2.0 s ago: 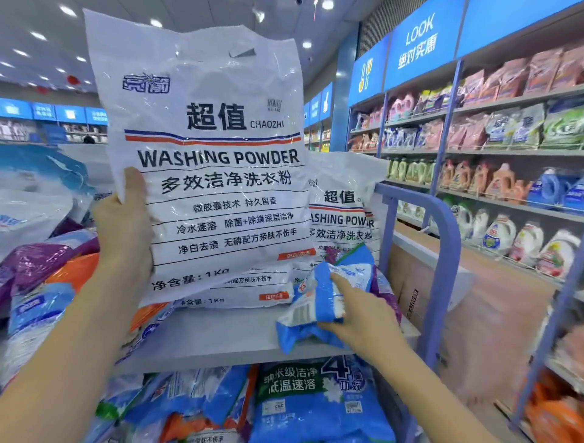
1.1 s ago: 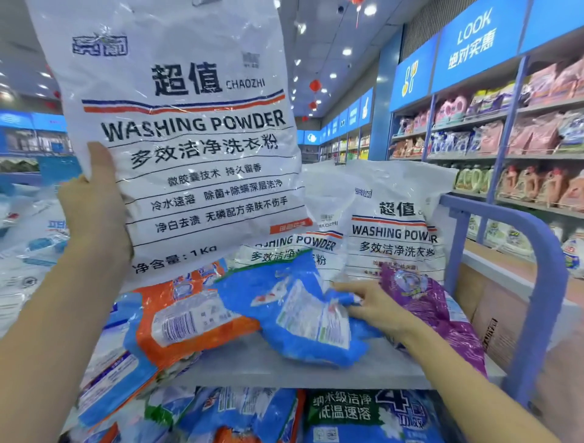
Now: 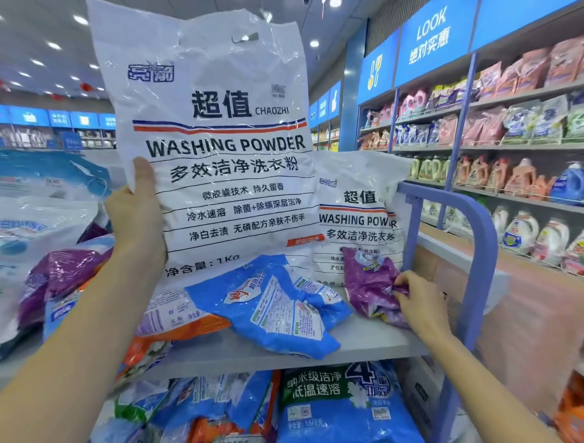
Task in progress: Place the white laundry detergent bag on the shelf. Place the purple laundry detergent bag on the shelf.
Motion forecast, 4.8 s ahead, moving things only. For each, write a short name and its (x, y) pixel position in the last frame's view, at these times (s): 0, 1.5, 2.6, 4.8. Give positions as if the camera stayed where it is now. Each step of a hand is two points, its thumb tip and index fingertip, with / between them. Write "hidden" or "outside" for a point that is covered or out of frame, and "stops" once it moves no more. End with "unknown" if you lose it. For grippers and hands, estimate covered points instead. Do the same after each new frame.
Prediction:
white washing powder bag: (217, 151) (359, 200) (353, 236) hidden
purple lavender detergent bag: (374, 286) (230, 278) (230, 278) hidden
left hand: (138, 153)/(154, 190) (304, 198)/(307, 226) (298, 228)/(300, 234) unknown
right hand: (396, 291)/(396, 286) (413, 238)/(409, 234) (402, 252)/(413, 258) unknown

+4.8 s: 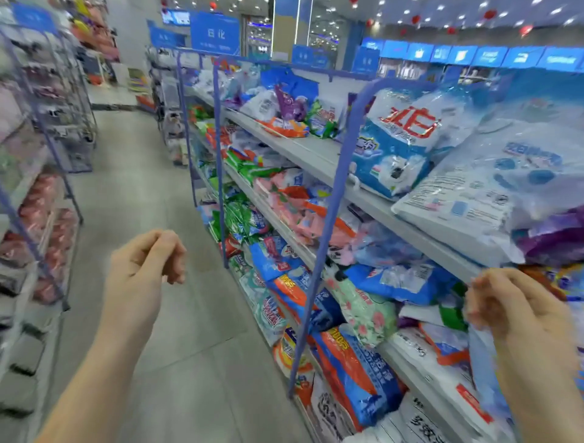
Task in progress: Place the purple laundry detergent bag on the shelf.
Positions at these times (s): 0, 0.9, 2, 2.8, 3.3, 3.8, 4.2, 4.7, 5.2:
purple lavender detergent bag: (289, 103) (289, 103) (289, 103) (284, 107) (298, 84) (281, 83) (280, 97) (277, 93) (284, 91)

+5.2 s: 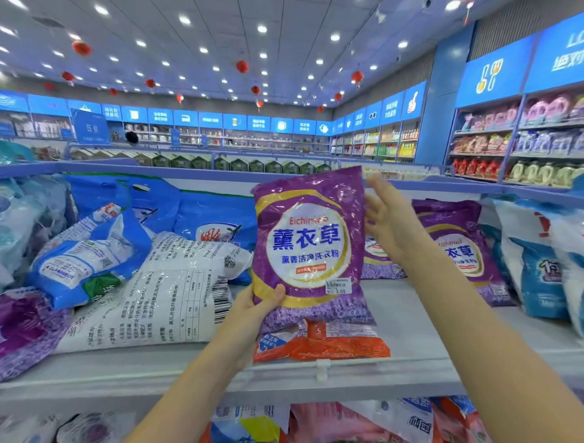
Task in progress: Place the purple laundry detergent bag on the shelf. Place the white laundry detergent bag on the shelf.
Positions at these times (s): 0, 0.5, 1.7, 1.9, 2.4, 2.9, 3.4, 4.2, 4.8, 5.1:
purple lavender detergent bag: (308, 248) (324, 248) (382, 250) (382, 249) stops
white washing powder bag: (164, 294) (164, 294) (164, 294) (164, 294) (164, 294) (164, 294) (197, 283) (256, 256) (248, 248) (217, 251)
left hand: (287, 289)/(290, 277) (298, 277)/(300, 265) (362, 252)/(351, 247) (361, 251)/(351, 245) (360, 219)/(348, 206) (106, 247)/(116, 242) (63, 276)/(75, 261) (75, 278)/(88, 263) (147, 195)/(175, 206) (137, 194)/(133, 201)
right hand: (368, 174)/(354, 185) (369, 233)/(357, 247) (403, 253)/(406, 241) (405, 254)/(410, 237) (406, 222)/(407, 198) (245, 248)/(230, 236) (111, 368)/(131, 308) (260, 179)/(263, 210) (279, 195)/(280, 199) (266, 181)/(264, 177)

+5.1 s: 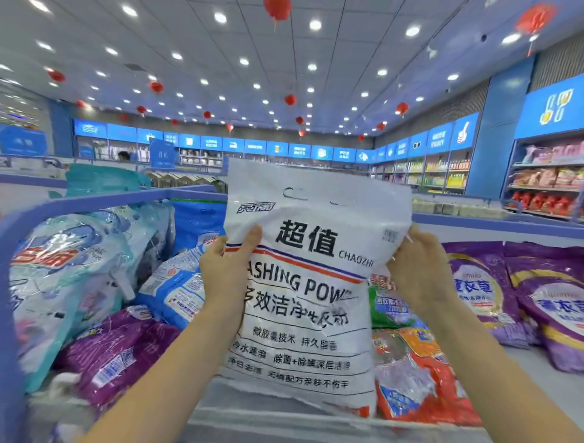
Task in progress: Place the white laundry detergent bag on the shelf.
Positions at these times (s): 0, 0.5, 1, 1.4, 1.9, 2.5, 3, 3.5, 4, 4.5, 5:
white washing powder bag: (308, 283) (294, 282) (292, 278) (290, 278) (327, 229) outside hidden outside outside outside outside
left hand: (256, 226)/(244, 230) (230, 237)/(217, 240) (216, 218)/(221, 225) (245, 354)/(249, 299) (274, 287)/(270, 264) outside unknown
right hand: (390, 222)/(384, 217) (381, 196)/(375, 202) (382, 193)/(375, 200) (375, 192)/(367, 194) (450, 143)/(443, 153) unknown

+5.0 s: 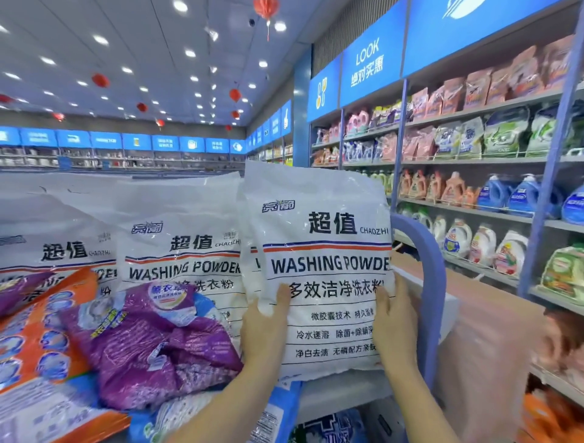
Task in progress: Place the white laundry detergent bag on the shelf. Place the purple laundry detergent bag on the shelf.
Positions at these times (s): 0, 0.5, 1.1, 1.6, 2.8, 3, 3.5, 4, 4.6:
blue detergent bag: (246, 416) (246, 416) (224, 393) (216, 391) (206, 381) (195, 374) outside hidden hidden
purple lavender detergent bag: (153, 343) (153, 343) (153, 343) (153, 343) (145, 260) (158, 230) (169, 276) (84, 333) (46, 383)
white washing powder bag: (324, 272) (318, 282) (327, 294) (326, 293) (305, 300) stops
left hand: (282, 278)/(261, 287) (297, 320)/(252, 280) outside/(222, 389) outside/(216, 376) outside/(211, 423) outside/(217, 410) outside/(181, 434) outside outside
right hand: (381, 285)/(382, 264) (284, 326)/(305, 286) (304, 345)/(321, 304) (292, 338)/(315, 297) (160, 220)/(173, 237) (191, 175)/(191, 203) (182, 203)/(176, 232) (146, 292)/(113, 298) (141, 396)/(95, 410)

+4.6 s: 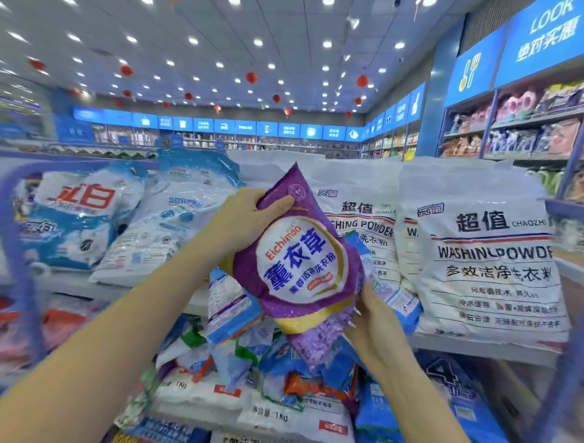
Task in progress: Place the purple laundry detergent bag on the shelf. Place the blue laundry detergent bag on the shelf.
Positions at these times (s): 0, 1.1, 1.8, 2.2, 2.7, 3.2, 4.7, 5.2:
purple lavender detergent bag: (299, 265) (278, 286) outside outside outside outside (8, 206) outside
left hand: (294, 193)/(276, 220) (303, 230)/(270, 219) outside outside outside outside outside/(2, 186) outside
right hand: (361, 280)/(334, 280) (302, 263)/(298, 262) outside outside outside outside/(24, 187) outside/(4, 181) outside

